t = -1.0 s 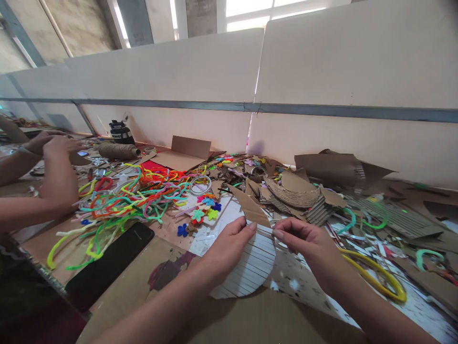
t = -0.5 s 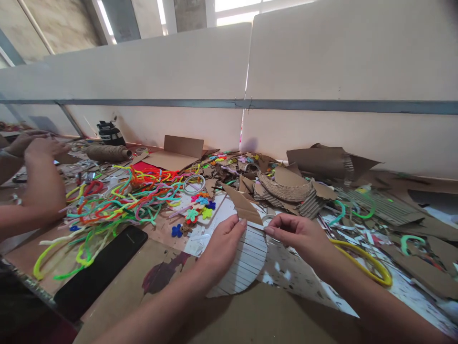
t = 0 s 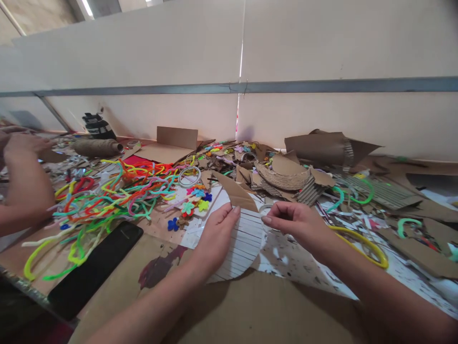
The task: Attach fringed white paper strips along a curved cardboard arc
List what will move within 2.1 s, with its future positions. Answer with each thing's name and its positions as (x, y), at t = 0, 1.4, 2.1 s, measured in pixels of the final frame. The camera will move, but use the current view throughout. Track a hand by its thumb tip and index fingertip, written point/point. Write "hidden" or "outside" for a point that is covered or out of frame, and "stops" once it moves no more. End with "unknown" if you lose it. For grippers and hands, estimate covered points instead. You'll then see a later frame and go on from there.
curved cardboard arc with white strips: (245, 236) (245, 242) (230, 243)
thin roll of white tape: (268, 211) (269, 212) (276, 222)
left hand: (243, 208)/(241, 222) (257, 222)/(261, 219) (242, 216)/(238, 217)
right hand: (259, 218)/(271, 226) (263, 223)/(261, 229) (247, 288)/(253, 297)

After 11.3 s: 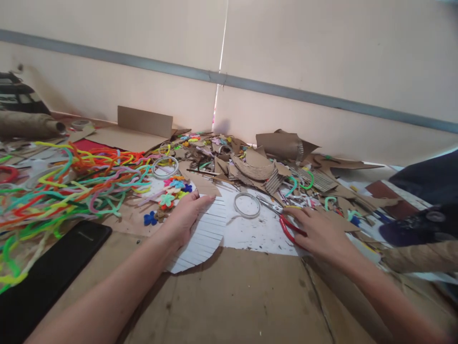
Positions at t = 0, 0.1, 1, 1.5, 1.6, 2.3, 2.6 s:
curved cardboard arc with white strips: (208, 229) (208, 230) (207, 231) (211, 236) (213, 237) (226, 244) (228, 244)
scissors with red and yellow handles: hidden (286, 217) (275, 230) (267, 241) (267, 241) (263, 237) (263, 237)
left hand: (218, 197)/(207, 198) (218, 197)/(207, 198) (214, 200)/(209, 203) (215, 199)/(211, 201) (216, 199)/(211, 202) (227, 205)/(223, 207) (226, 204)/(224, 206)

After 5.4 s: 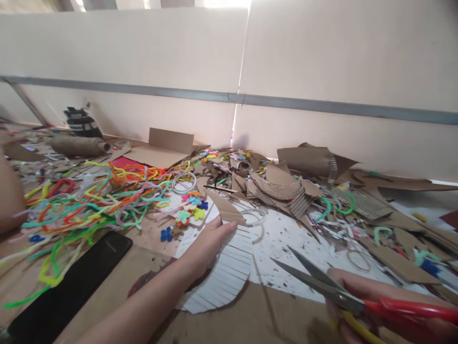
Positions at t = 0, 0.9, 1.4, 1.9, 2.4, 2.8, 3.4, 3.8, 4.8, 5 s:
curved cardboard arc with white strips: (233, 261) (230, 260) (230, 266) (238, 267) (239, 265) (239, 263) (239, 264) (235, 260) (222, 245) (218, 243)
left hand: (238, 223)/(239, 222) (240, 225)/(242, 220) (243, 234)/(248, 232) (248, 236)/(255, 230) (248, 241)/(255, 242) (241, 239)/(244, 244) (241, 225)/(238, 241) (234, 220)/(230, 238) (221, 207)/(218, 222) (218, 205)/(214, 221)

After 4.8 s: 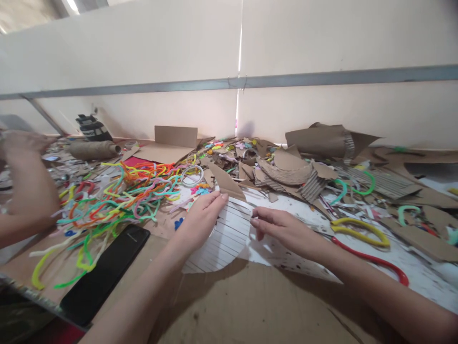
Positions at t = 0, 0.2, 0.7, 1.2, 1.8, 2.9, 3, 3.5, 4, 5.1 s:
curved cardboard arc with white strips: (231, 231) (228, 229) (223, 226) (223, 227) (239, 241) (248, 246) (249, 249) (250, 249) (251, 249) (232, 236)
thin roll of white tape: hidden (257, 216) (263, 210) (265, 211) (265, 214) hidden hidden hidden hidden (264, 213)
left hand: (228, 195)/(226, 210) (225, 194)/(222, 209) (218, 190)/(216, 205) (219, 190)/(214, 204) (234, 199)/(230, 211) (257, 217)/(258, 218) (256, 216)/(255, 221) (257, 217)/(266, 218) (257, 218)/(263, 220) (235, 202)/(228, 204)
right hand: (249, 220)/(256, 233) (254, 215)/(257, 230) (267, 206)/(270, 225) (266, 208)/(272, 226) (264, 213)/(268, 228) (256, 222)/(261, 227) (256, 220)/(262, 228) (256, 222)/(268, 228) (256, 220)/(266, 228) (340, 250)/(321, 233)

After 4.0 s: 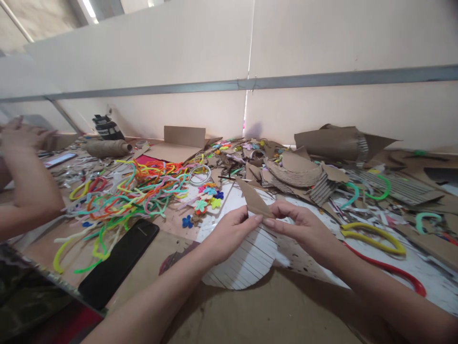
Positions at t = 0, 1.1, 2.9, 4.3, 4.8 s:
curved cardboard arc with white strips: (258, 247) (238, 233) (243, 238) (255, 251) (256, 252)
scissors with red and yellow handles: (353, 243) (344, 237) (329, 250) (300, 242) (296, 243)
left hand: (264, 217)/(270, 219) (242, 200)/(235, 202) (246, 200)/(238, 205) (252, 206)/(248, 212) (255, 208)/(244, 214)
right hand: (263, 218)/(273, 227) (349, 254)/(330, 235) (318, 256)/(297, 236) (287, 246)/(273, 239) (287, 253)/(270, 236)

